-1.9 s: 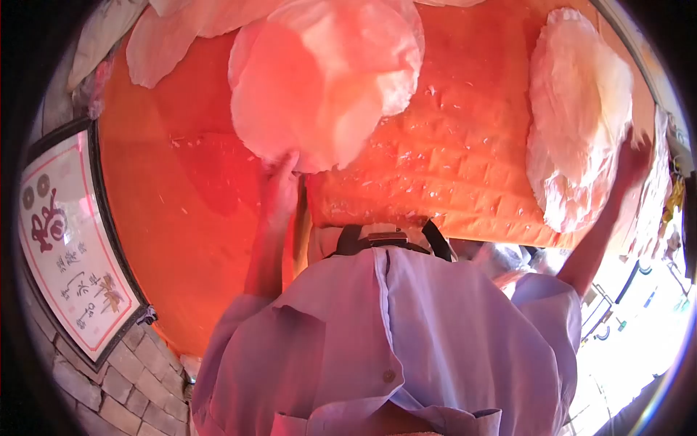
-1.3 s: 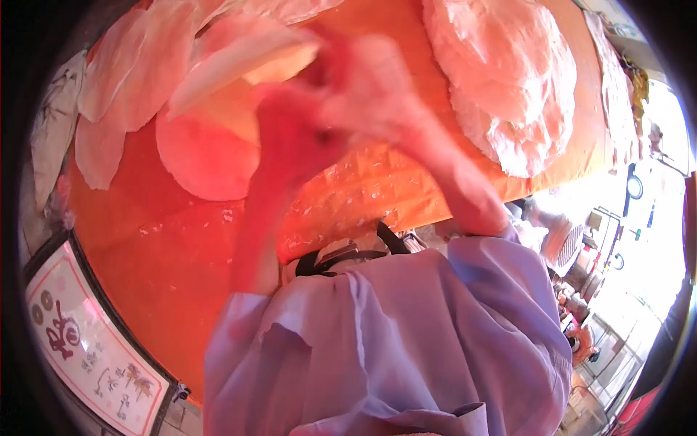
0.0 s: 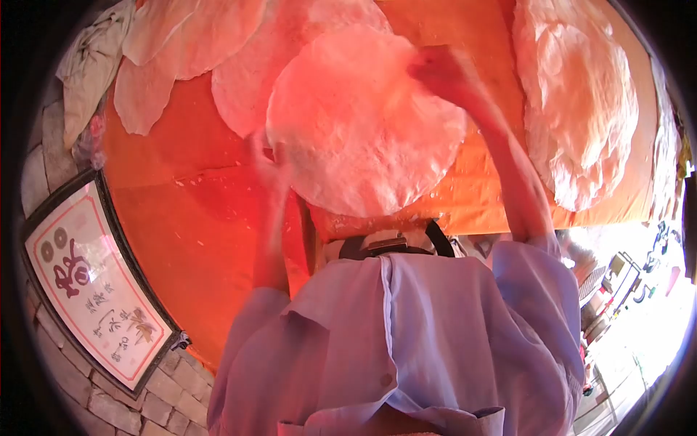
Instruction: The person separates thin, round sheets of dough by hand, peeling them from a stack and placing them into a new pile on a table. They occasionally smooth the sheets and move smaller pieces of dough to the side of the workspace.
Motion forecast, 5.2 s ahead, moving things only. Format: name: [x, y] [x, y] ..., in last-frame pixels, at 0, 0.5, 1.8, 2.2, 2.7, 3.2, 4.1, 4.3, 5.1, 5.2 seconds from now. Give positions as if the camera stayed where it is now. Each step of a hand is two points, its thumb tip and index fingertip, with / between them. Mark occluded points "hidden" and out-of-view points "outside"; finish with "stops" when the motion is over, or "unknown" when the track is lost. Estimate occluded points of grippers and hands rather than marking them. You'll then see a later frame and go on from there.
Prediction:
thin round dough sheet: [272, 60] [309, 69] [610, 37] hidden hidden hidden hidden hidden hidden hidden
thin round dough sheet: hidden [212, 31] outside [337, 2] [409, 110] [430, 119] [431, 124] [430, 124] [427, 116] [437, 107]
left hand: [284, 139]/[265, 127] [239, 116]/[233, 116] outside [311, 44]/[316, 40] [341, 176]/[370, 166] [367, 157]/[397, 141] [391, 159]/[400, 146] [388, 155]/[396, 143] [382, 166]/[380, 154] [383, 166]/[381, 154]

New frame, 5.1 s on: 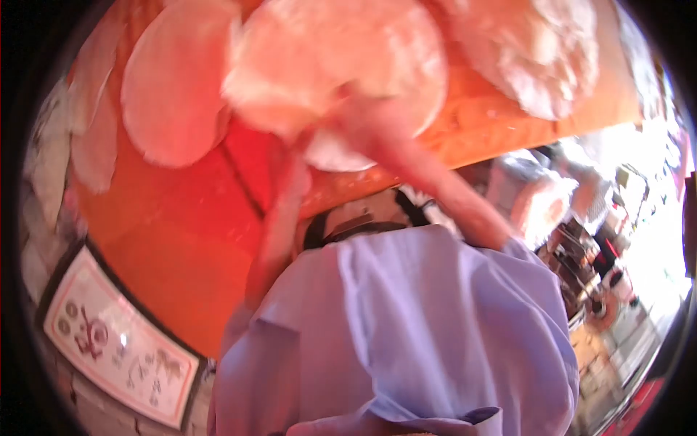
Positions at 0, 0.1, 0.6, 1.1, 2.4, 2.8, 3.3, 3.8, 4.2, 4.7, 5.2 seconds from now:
thin round dough sheet: [335, 65] [342, 52] [523, 24] [565, 51] [565, 51] hidden hidden hidden hidden hidden hidden
thin round dough sheet: hidden hidden [336, 82] [390, 68] [378, 67] outside outside hidden hidden hidden hidden
thin round dough sheet: hidden hidden hidden hidden hidden [341, 68] [354, 24] outside outside stops
thin round dough sheet: [178, 82] [178, 82] [178, 82] [178, 82] [178, 82] [178, 82] [178, 82] [183, 80] [182, 85] [254, 65] [238, 62]
left hand: [300, 132]/[298, 122] [299, 131]/[298, 121] [274, 150]/[282, 138] [294, 119]/[299, 92] [296, 116]/[291, 98] [281, 136]/[276, 121] [297, 78]/[322, 64] [217, 95]/[208, 88] [268, 139]/[270, 139] [204, 152]/[216, 121] [206, 127]/[215, 101]
right hand: [338, 117]/[346, 109] [341, 115]/[346, 108] [624, 54]/[630, 59] [341, 141]/[342, 128] [355, 85]/[354, 78] unknown

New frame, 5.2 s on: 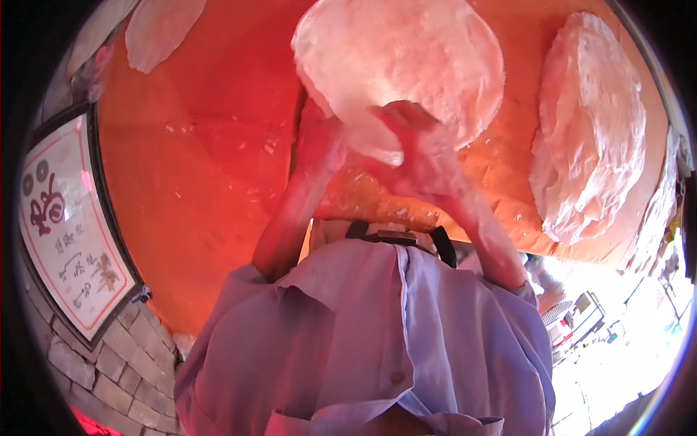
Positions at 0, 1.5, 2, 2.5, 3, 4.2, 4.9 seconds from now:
thin round dough sheet: [401, 71] [636, 110] [598, 96] [598, 96] [598, 96] hidden hidden
thin round dough sheet: outside outside outside [433, 32] [437, 37] [526, 42] [584, 122]
left hand: [326, 99]/[344, 79] [338, 100]/[352, 94] [360, 71]/[380, 74] [363, 44]/[383, 39] [380, 62]/[386, 55] [358, 30]/[364, 27] outside
right hand: [375, 148]/[381, 122] [650, 170]/[651, 183] outside [495, 125]/[497, 136] [412, 79]/[425, 59] [610, 116]/[606, 105] [574, 110]/[586, 101]

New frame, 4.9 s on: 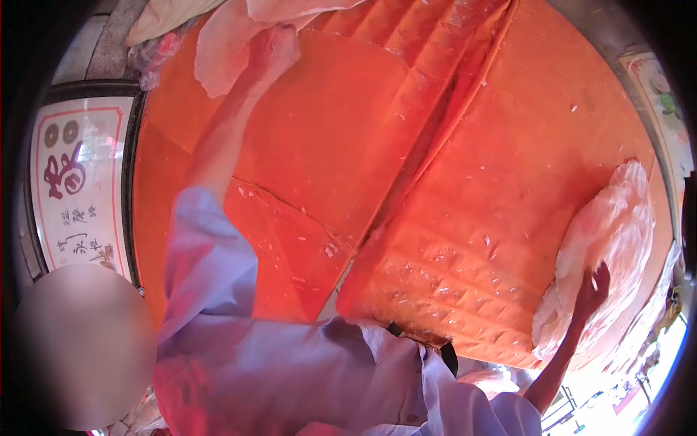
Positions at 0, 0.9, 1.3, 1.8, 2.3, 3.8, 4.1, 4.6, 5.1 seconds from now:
thin round dough sheet: [294, 9] [420, 111] [639, 355] [598, 342] hidden hidden hidden hidden hidden
thin round dough sheet: [227, 52] outside [482, 109] [624, 372] [612, 288] stops
left hand: [293, 38]/[287, 34] [307, 28]/[308, 15] [419, 116]/[404, 82] unknown
right hand: [589, 270]/[602, 263] [489, 128]/[483, 129] unknown

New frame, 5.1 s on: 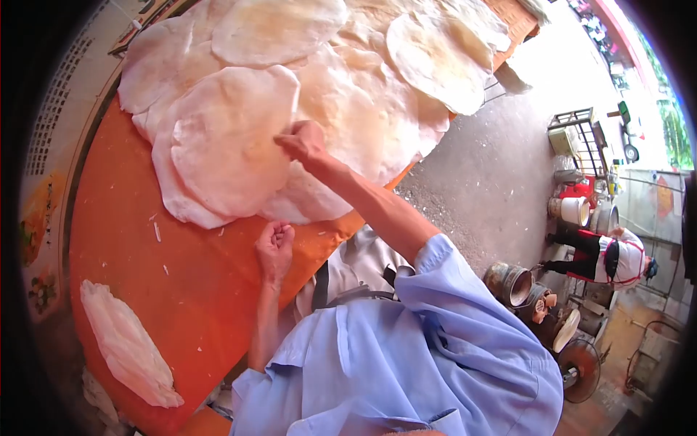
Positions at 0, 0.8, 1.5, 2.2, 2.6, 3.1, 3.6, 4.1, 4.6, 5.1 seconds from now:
thin round dough sheet: [234, 140] [411, 60] [443, 40] [410, 12] [413, 10] [409, 7] [372, 11] [380, 7] [382, 11] hidden
thin round dough sheet: [436, 60] [443, 71] [450, 81] [413, 49] [415, 49] [414, 47] [375, 64] [382, 58] stops
thin round dough sheet: hidden hidden hidden [482, 24] [482, 24] [477, 24] [492, 1] outside outside hidden
left hand: [289, 229]/[288, 225] [383, 118]/[374, 117] [429, 81]/[420, 86] [412, 46]/[404, 41] [412, 44]/[399, 38] [405, 35]/[387, 30] [343, 55]/[326, 51] [354, 58]/[333, 54] [397, 93]/[381, 81] [402, 144]/[378, 114]
right hand: [275, 139]/[284, 144] [467, 31]/[464, 35] [484, 44]/[488, 48] outside outside [482, 35]/[483, 41] outside outside outside [464, 40]/[470, 46]

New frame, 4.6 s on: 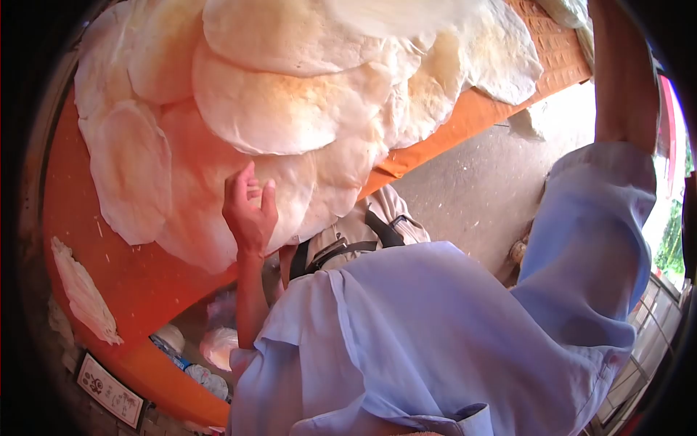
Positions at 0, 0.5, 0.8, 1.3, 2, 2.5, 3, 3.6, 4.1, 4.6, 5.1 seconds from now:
thin round dough sheet: [427, 93] [416, 90] [421, 70] [384, 25] [341, 45] [366, 31] [348, 53] hidden hidden hidden hidden
thin round dough sheet: [202, 196] [202, 196] [202, 196] [195, 174] [210, 34] [270, 60] [146, 23] [276, 43] hidden hidden hidden
thin round dough sheet: hidden hidden hidden hidden hidden hidden hidden [334, 57] [310, 67] [108, 55] outside
left hand: [266, 183]/[249, 164] [273, 232]/[246, 199] [269, 220]/[244, 192] [205, 221]/[202, 217] [255, 61]/[248, 71] [335, 45]/[333, 40] unknown

